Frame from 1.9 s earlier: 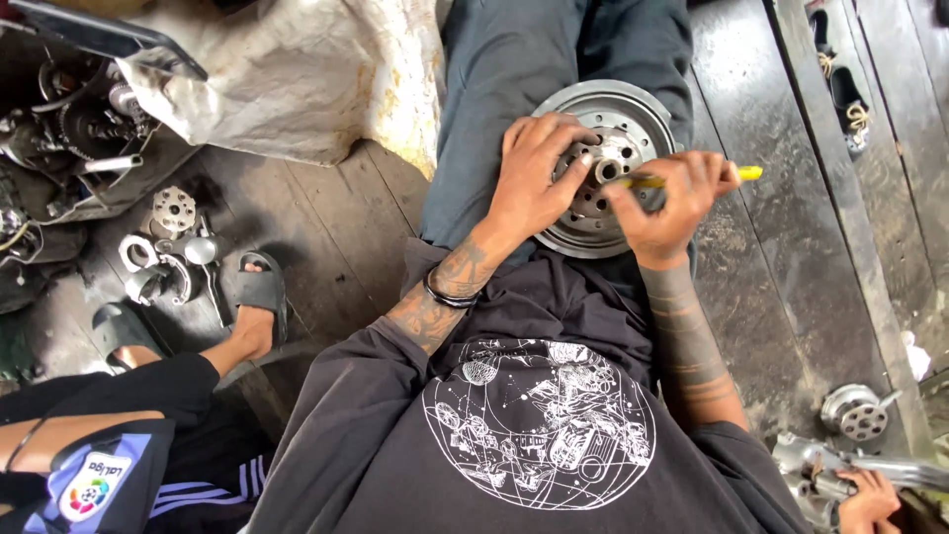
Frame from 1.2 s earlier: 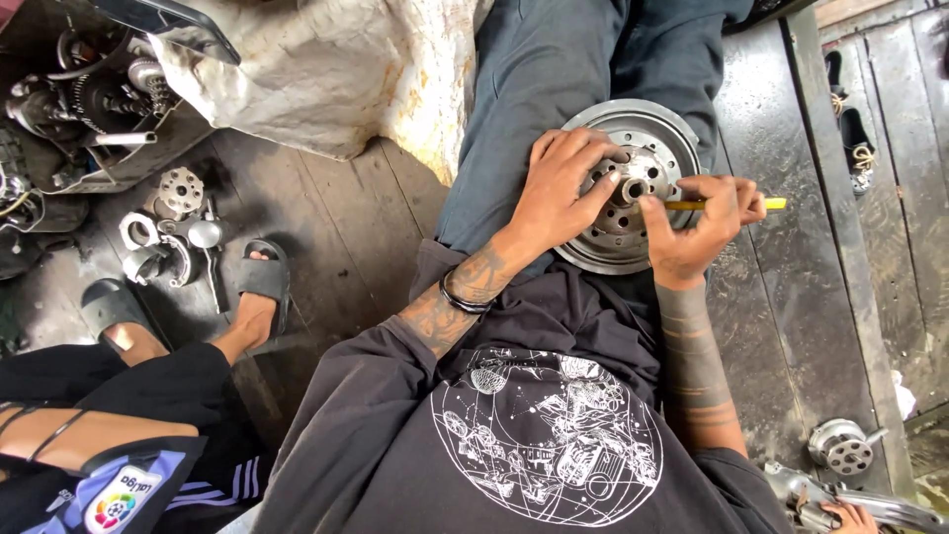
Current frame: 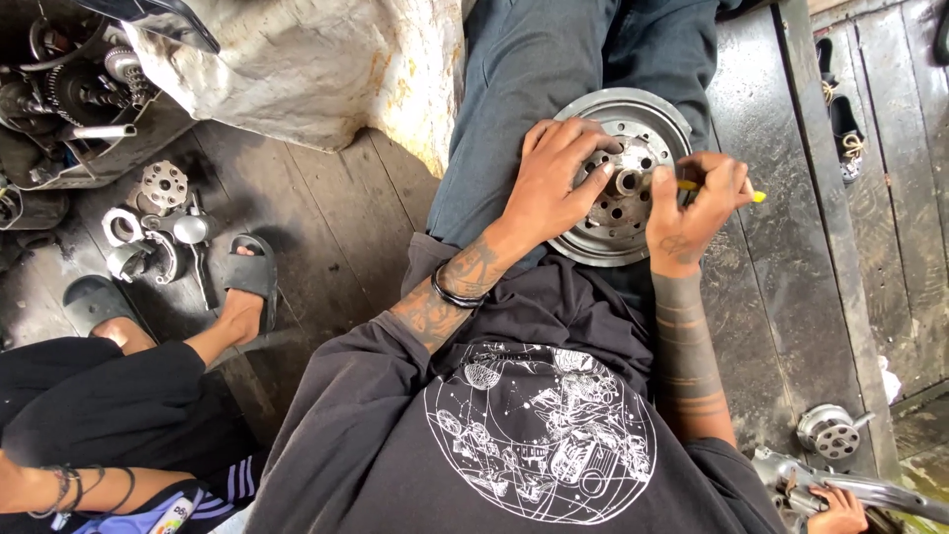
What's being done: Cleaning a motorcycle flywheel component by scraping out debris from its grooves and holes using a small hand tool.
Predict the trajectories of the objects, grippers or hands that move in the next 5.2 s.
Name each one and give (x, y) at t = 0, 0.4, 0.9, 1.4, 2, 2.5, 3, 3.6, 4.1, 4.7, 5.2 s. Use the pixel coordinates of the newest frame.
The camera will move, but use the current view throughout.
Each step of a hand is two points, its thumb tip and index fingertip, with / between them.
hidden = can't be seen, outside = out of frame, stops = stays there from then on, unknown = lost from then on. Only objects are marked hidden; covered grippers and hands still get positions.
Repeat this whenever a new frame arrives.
yellow-handled wire brush: (706, 190) (708, 192) (707, 189) (703, 190) (706, 191) (734, 217) (734, 219) (712, 225) (739, 223) (740, 223) (715, 231)
right hand: (655, 166)/(681, 168) (637, 179)/(667, 178) (645, 170)/(674, 172) (652, 170)/(680, 174) (656, 163)/(676, 170) (633, 194)/(670, 196) (636, 194)/(671, 203) (610, 212)/(643, 217) (646, 192)/(677, 202) (664, 183)/(694, 199) (611, 215)/(641, 222)

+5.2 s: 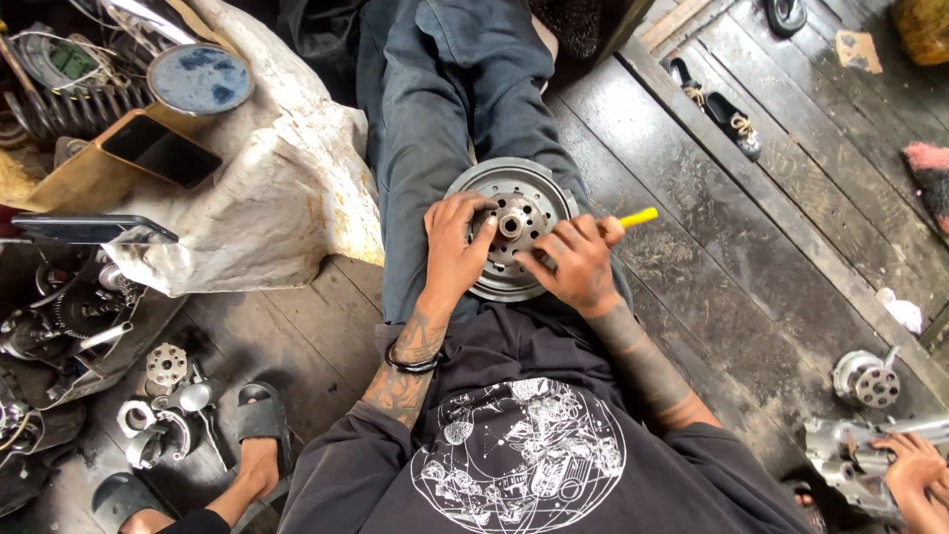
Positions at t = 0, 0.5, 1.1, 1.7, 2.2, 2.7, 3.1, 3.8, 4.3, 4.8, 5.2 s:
yellow-handled wire brush: (596, 234) (617, 213) (576, 227) (605, 220) (605, 222) (605, 231) (596, 237) (599, 228) (609, 229) stops
right hand: (512, 252)/(538, 248) (542, 211)/(568, 214) (493, 265)/(524, 256) (517, 240)/(550, 244) (523, 229)/(556, 242) (523, 240)/(553, 251) (516, 257)/(542, 257) (536, 229)/(560, 241) (534, 236)/(561, 246) (535, 232)/(557, 240) (543, 222)/(564, 228)

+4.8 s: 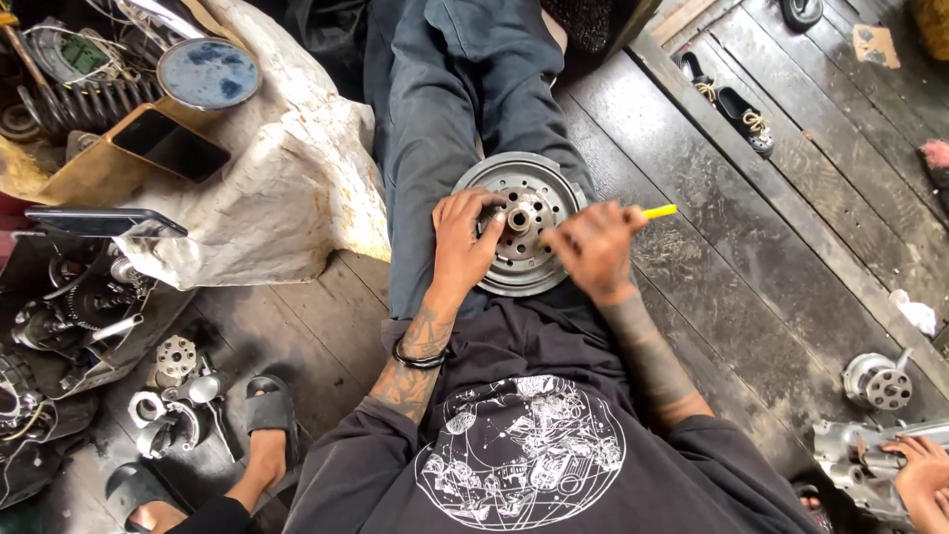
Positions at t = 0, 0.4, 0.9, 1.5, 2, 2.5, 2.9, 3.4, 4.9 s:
yellow-handled wire brush: (612, 224) (616, 222) (597, 238) (602, 233) (650, 247) (637, 246) (576, 266) (567, 245) (598, 234)
right hand: (541, 228)/(563, 236) (549, 218)/(570, 225) (527, 258)/(541, 258) (531, 238)/(548, 244) (713, 229)/(652, 261) (676, 234)/(615, 245) (537, 273)/(575, 264) (525, 256)/(566, 243) (562, 236)/(600, 238)

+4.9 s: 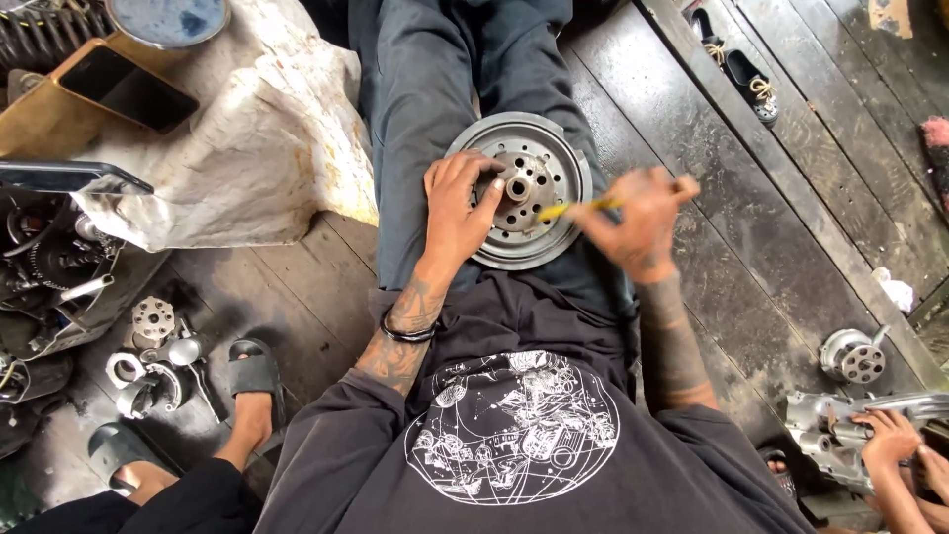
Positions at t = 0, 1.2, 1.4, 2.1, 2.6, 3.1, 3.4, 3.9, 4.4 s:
yellow-handled wire brush: (601, 205) (579, 225) (571, 224) (580, 214) (588, 215) (603, 218) stops
perforated steel hub: (517, 190) (515, 190) (515, 190) (516, 187) (518, 187) (513, 192) (515, 192) (471, 159) (460, 158)
left hand: (502, 179)/(504, 168) (494, 179)/(497, 165) (506, 186)/(502, 168) (533, 201)/(524, 166) (535, 200)/(524, 166) (525, 207)/(509, 172) (507, 201)/(497, 169) (445, 170)/(453, 145) (443, 177)/(434, 149)
right hand: (562, 205)/(602, 209) (542, 233)/(579, 223) (533, 229)/(571, 221) (546, 222)/(582, 213) (552, 221)/(586, 213) (573, 226)/(602, 215) (579, 220)/(604, 211) stops

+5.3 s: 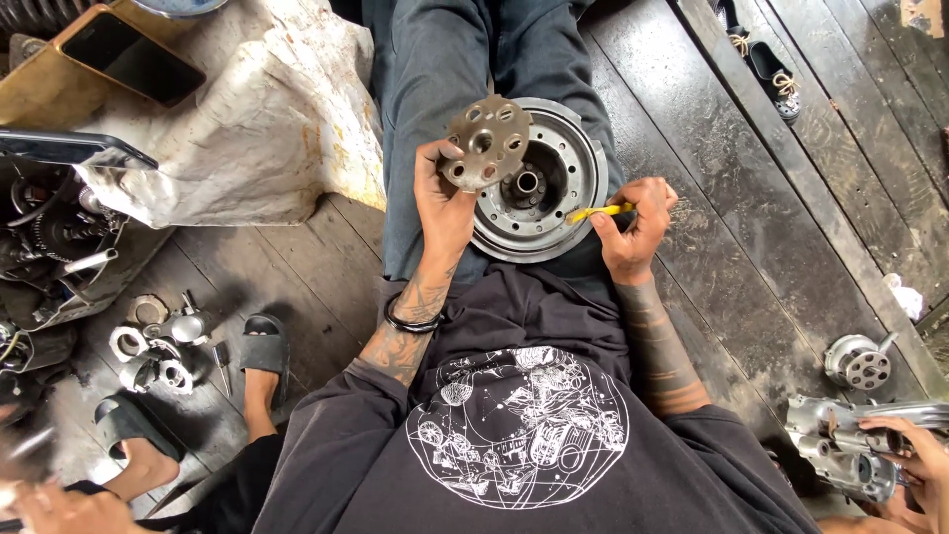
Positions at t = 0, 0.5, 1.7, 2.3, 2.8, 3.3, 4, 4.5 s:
perforated steel hub: (485, 144) (517, 159) (534, 169) (532, 174) (530, 174) (529, 173) (543, 152) (542, 149)
left hand: (489, 163)/(455, 158) (504, 172)/(495, 160) (506, 193)/(511, 172) (495, 205)/(510, 182) (492, 202)/(505, 186) (492, 211)/(495, 148) (505, 178)/(496, 134) (517, 148)/(504, 111)

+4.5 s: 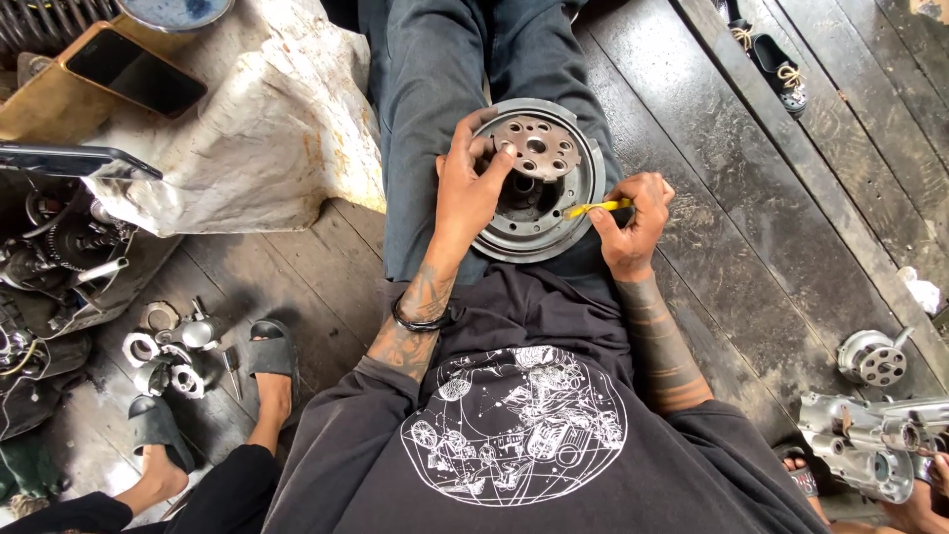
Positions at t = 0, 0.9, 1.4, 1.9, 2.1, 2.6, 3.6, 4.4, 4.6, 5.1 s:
yellow-handled wire brush: (614, 205) (613, 205) (615, 202) (564, 200) (585, 134) (552, 135) (509, 150) (506, 161) (519, 157) (567, 149)
perforated steel hub: (535, 148) (515, 163) (503, 161) stops
left hand: (510, 148)/(496, 112) (479, 160)/(486, 128) (479, 167)/(475, 155) (454, 150)/(460, 124) (450, 147)/(458, 121) (442, 145)/(452, 123) (415, 145)/(423, 113) (419, 143)/(423, 112) (417, 147)/(423, 113) (450, 145)/(443, 117)
right hand: (591, 208)/(610, 202) (591, 207)/(610, 201) (592, 205)/(611, 200) (524, 202)/(563, 193) (552, 130)/(587, 128) (516, 138)/(563, 144) (475, 159)/(513, 136) (483, 173)/(511, 153) (492, 164)/(526, 156) (534, 150)/(578, 146)

